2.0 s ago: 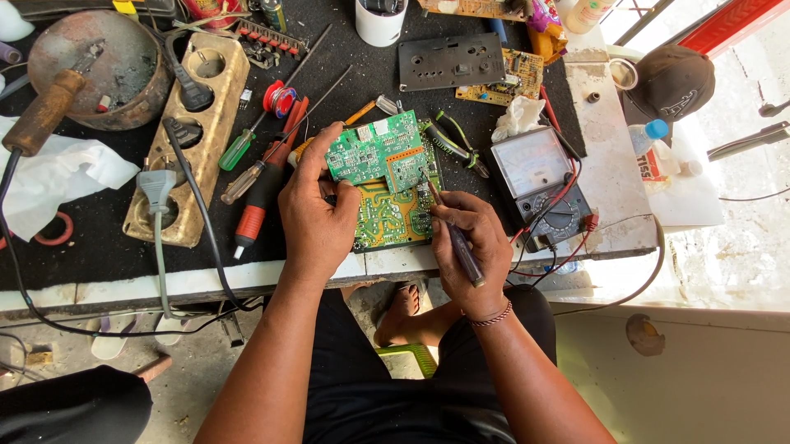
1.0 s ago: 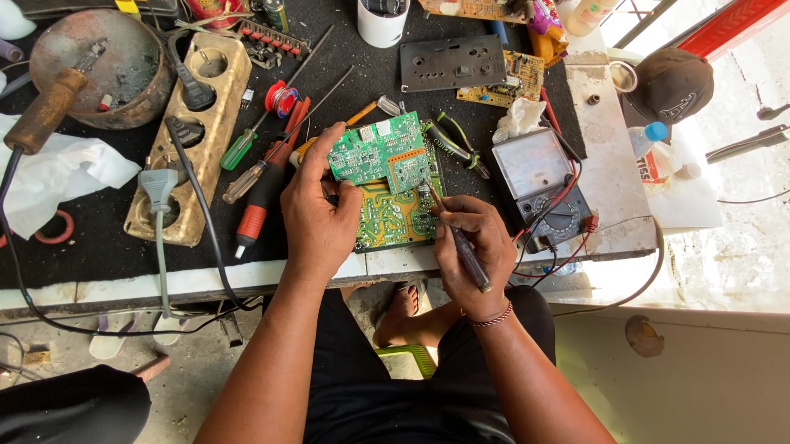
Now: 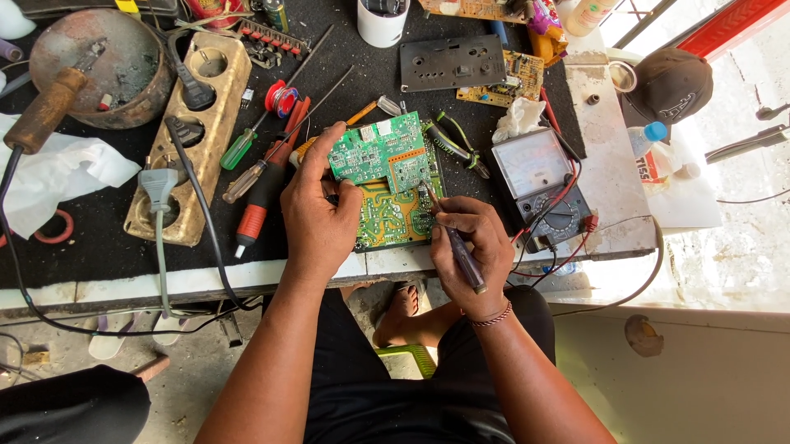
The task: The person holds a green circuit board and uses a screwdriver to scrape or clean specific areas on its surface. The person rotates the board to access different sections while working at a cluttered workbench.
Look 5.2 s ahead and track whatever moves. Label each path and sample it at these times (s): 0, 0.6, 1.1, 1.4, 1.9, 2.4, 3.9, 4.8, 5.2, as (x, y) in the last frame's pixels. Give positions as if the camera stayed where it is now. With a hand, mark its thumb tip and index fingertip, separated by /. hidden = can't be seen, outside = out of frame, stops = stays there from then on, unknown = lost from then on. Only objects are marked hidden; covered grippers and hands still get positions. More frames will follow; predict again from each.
screwdriver with dark purple handle: (456, 243) (454, 242) (452, 240) (454, 240) (454, 242) (458, 240) (453, 235) (460, 219) (464, 206)
right hand: (439, 225)/(441, 220) (436, 225)/(439, 221) (434, 224)/(437, 219) (435, 225)/(438, 218) (437, 225)/(439, 221) (439, 224)/(440, 217) (435, 221)/(435, 213) (439, 205)/(439, 196) (443, 196)/(438, 193)

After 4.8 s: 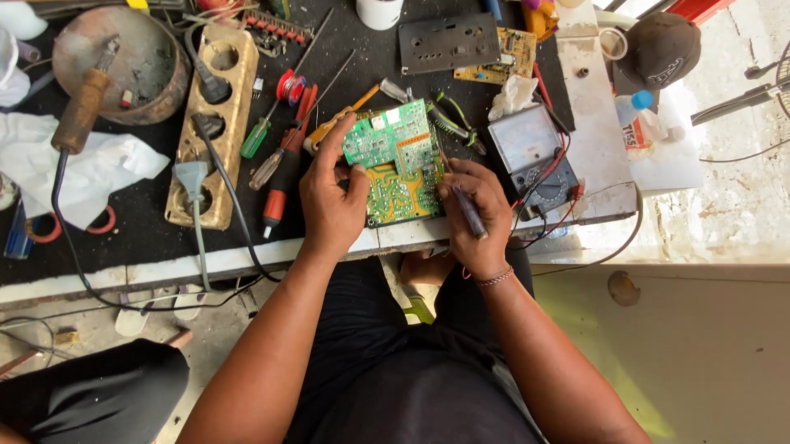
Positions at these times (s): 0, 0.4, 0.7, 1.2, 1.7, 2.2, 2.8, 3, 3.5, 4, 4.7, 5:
small green circuit board: (391, 138) (385, 130) (386, 133) (391, 147) (399, 156) (401, 155) (397, 155) stops
screwdriver with dark purple handle: (462, 197) (465, 186) (482, 174) (458, 173) (464, 176) (468, 176) (462, 182) (461, 180) stops
left hand: (354, 170)/(350, 118) (354, 163)/(344, 109) (354, 165)/(343, 115) (358, 173)/(349, 121) (360, 181)/(345, 123) (364, 175)/(349, 113) (357, 177)/(344, 126) (360, 174)/(345, 122) (360, 168)/(343, 117) (384, 161)/(345, 106) (370, 154)/(349, 113) (379, 152)/(353, 118)
right hand: (443, 186)/(443, 179) (446, 178)/(442, 176) (467, 164)/(462, 155) (423, 186)/(436, 163) (427, 190)/(442, 164) (434, 189)/(447, 160) (426, 191)/(439, 169) stops

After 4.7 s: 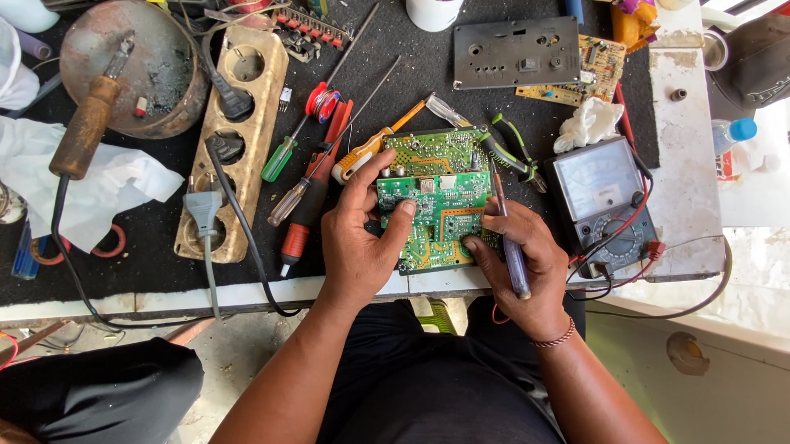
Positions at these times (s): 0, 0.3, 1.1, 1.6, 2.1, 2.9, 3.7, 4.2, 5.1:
screwdriver with dark purple handle: (509, 238) (508, 238) (565, 252) (510, 226) (513, 216) (513, 212) (513, 213) (505, 210) (502, 218)
right hand: (468, 240)/(484, 220) (467, 241)/(483, 222) (552, 245)/(546, 216) (491, 225)/(497, 209) (494, 214)/(501, 203) (490, 210)/(496, 197) (492, 208)/(500, 199) (487, 210)/(497, 199) (484, 217)/(493, 205)

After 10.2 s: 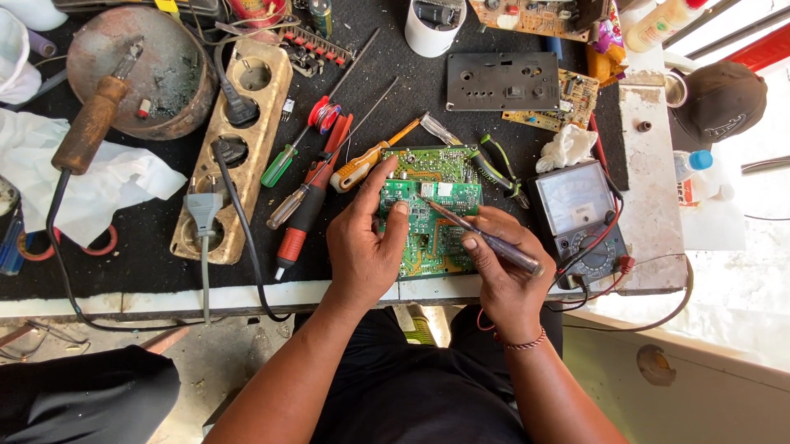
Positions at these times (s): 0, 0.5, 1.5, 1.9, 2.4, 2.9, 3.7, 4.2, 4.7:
screwdriver with dark purple handle: (483, 237) (467, 253) (465, 251) (467, 250) (470, 247) (473, 249) (465, 247) (466, 250) (521, 240)
right hand: (469, 235)/(478, 222) (450, 256)/(450, 249) (448, 250)/(444, 245) (447, 251)/(446, 246) (452, 249)/(449, 242) (454, 248)/(449, 239) (447, 247)/(445, 239) (445, 252)/(446, 243) (495, 239)/(510, 222)

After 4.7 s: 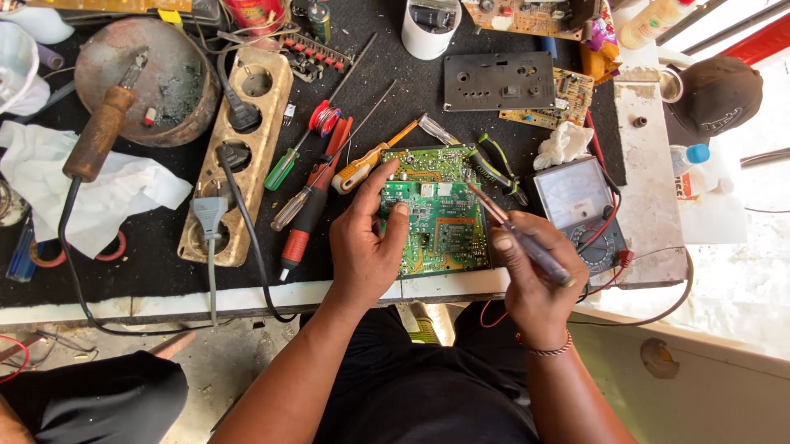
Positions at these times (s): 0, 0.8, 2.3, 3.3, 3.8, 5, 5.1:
screwdriver with dark purple handle: (521, 237) (472, 254) (514, 246) (487, 206) stops
left hand: (398, 208)/(392, 161) (404, 216)/(398, 181) (389, 206)/(380, 165) (393, 201)/(383, 156) stops
right hand: (496, 236)/(509, 219) (479, 280)/(488, 232) (502, 250)/(502, 228) (425, 268)/(477, 196) (430, 268)/(482, 192) stops

